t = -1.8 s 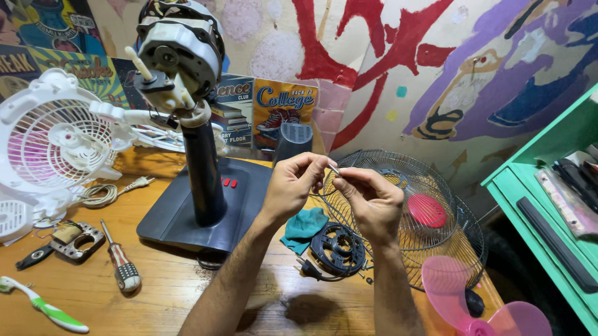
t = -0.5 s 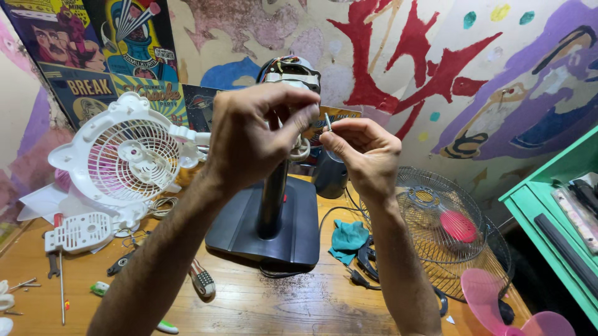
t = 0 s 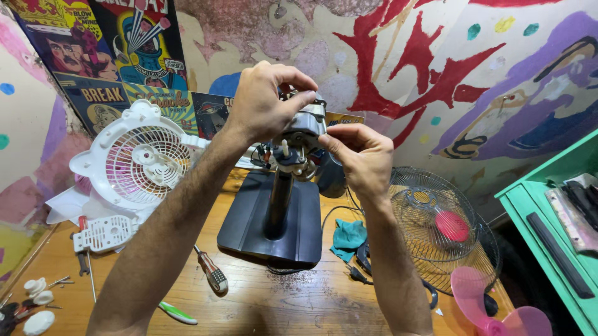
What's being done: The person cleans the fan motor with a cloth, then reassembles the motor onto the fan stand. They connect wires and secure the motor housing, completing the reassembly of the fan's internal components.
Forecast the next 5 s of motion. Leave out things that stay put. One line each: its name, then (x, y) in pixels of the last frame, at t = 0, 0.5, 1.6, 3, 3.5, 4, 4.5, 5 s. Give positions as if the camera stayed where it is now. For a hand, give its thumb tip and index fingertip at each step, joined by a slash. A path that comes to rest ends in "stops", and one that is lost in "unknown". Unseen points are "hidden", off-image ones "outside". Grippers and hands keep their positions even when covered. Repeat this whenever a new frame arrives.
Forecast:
silver fan motor: (299, 119) (292, 118) (289, 128) (290, 126) (289, 129) (292, 130) stops
long metal bolt: (321, 129) (311, 120) (311, 129) (313, 118) (314, 125) hidden hidden hidden
left hand: (313, 95)/(312, 87) (271, 83)/(270, 76) (256, 110)/(253, 104) unknown
right hand: (324, 137)/(329, 128) (311, 131)/(316, 122) (313, 137)/(316, 133) (314, 124)/(319, 127) (315, 131)/(318, 116) (317, 125)/(324, 122) (306, 135)/(326, 112) (286, 144)/(317, 115)

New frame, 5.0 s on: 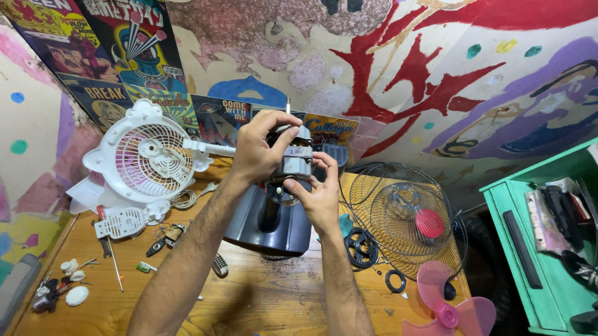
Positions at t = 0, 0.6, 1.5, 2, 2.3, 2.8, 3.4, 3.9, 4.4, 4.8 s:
silver fan motor: (292, 154) (294, 156) (296, 153) (297, 154) (295, 154) (285, 154) stops
left hand: (294, 128)/(293, 120) (307, 137)/(307, 132) (305, 133)/(307, 130) (307, 131)/(306, 127) (308, 139)/(308, 133) (304, 137)/(310, 132) (305, 138)/(314, 135) (303, 138)/(306, 136) stops
right hand: (286, 183)/(313, 153) (291, 183)/(313, 155) (304, 175)/(317, 154) (317, 160)/(317, 152) (314, 156)/(315, 155) (309, 155)/(311, 154) stops

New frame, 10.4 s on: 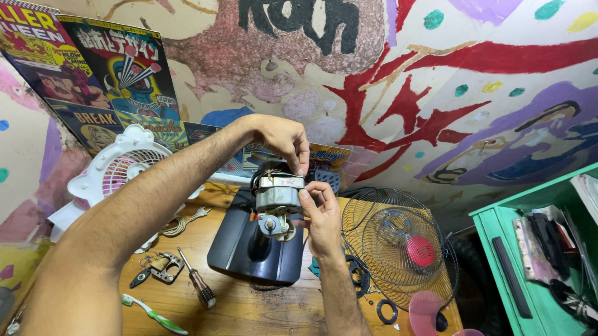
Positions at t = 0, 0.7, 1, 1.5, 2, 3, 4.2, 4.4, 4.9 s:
silver fan motor: (278, 189) (288, 182) (289, 185) (288, 184) (290, 183) (288, 188) stops
left hand: (298, 174)/(302, 174) (302, 199)/(299, 170) (302, 191)/(300, 170) (304, 188)/(307, 169) (295, 195)/(307, 175) (288, 198)/(302, 180) stops
right hand: (304, 192)/(304, 188) (305, 190)/(305, 171) (307, 186)/(302, 169) (311, 185)/(305, 169) (310, 186)/(309, 176) (310, 188)/(310, 181) (306, 187)/(310, 178) (307, 187)/(312, 171) (303, 184)/(309, 170)

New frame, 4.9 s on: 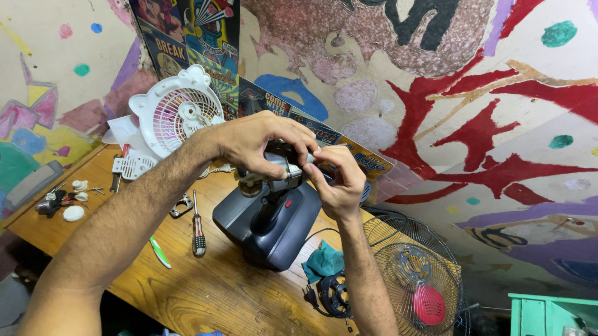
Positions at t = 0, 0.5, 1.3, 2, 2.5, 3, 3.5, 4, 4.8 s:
silver fan motor: (283, 164) (283, 163) (283, 162) (285, 163) (285, 164) (284, 162) (276, 183) stops
left hand: (279, 176)/(302, 163) (280, 177)/(301, 160) (278, 176)/(300, 160) (279, 176)/(301, 161) (279, 176)/(303, 161) (271, 171)/(289, 141) (221, 208)/(226, 174) (202, 232)/(205, 223) (261, 273)/(265, 268)
right hand: (306, 167)/(317, 154) (307, 165)/(314, 153) (309, 171)/(315, 154) (310, 168)/(316, 154) (308, 165)/(313, 157) (314, 167)/(315, 155) (266, 219)/(271, 211) (237, 249)/(239, 239) (277, 269)/(280, 262)

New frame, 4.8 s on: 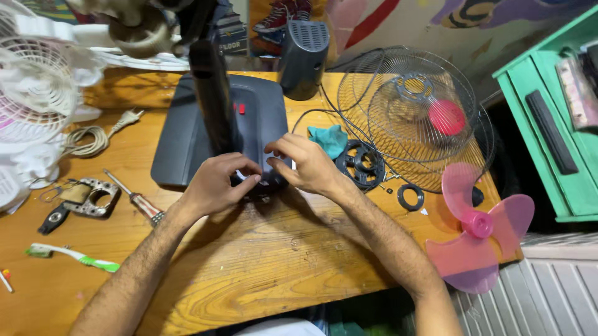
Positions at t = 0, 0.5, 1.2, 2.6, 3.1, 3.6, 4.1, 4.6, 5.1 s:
teal cleaning cloth: (328, 140) (328, 140) (328, 140) (332, 135) (340, 133) stops
small metal screw: (392, 176) (394, 168) (396, 160) (381, 118) (374, 99) (361, 99) (370, 94) stops
left hand: (258, 180)/(258, 173) (324, 177)/(324, 171) (381, 161)/(382, 155) (335, 115)/(329, 106) (355, 98)/(359, 89) (350, 84)/(344, 88) (355, 91)/(353, 81) (355, 87)/(350, 88) (353, 86)/(349, 89)
right hand: (272, 162)/(270, 151) (345, 155)/(347, 146) (394, 156)/(393, 149) (375, 117)/(376, 108) (365, 97)/(367, 87) (356, 99)/(359, 91) (364, 91)/(365, 86) (363, 93)/(363, 86) (361, 93)/(359, 87)

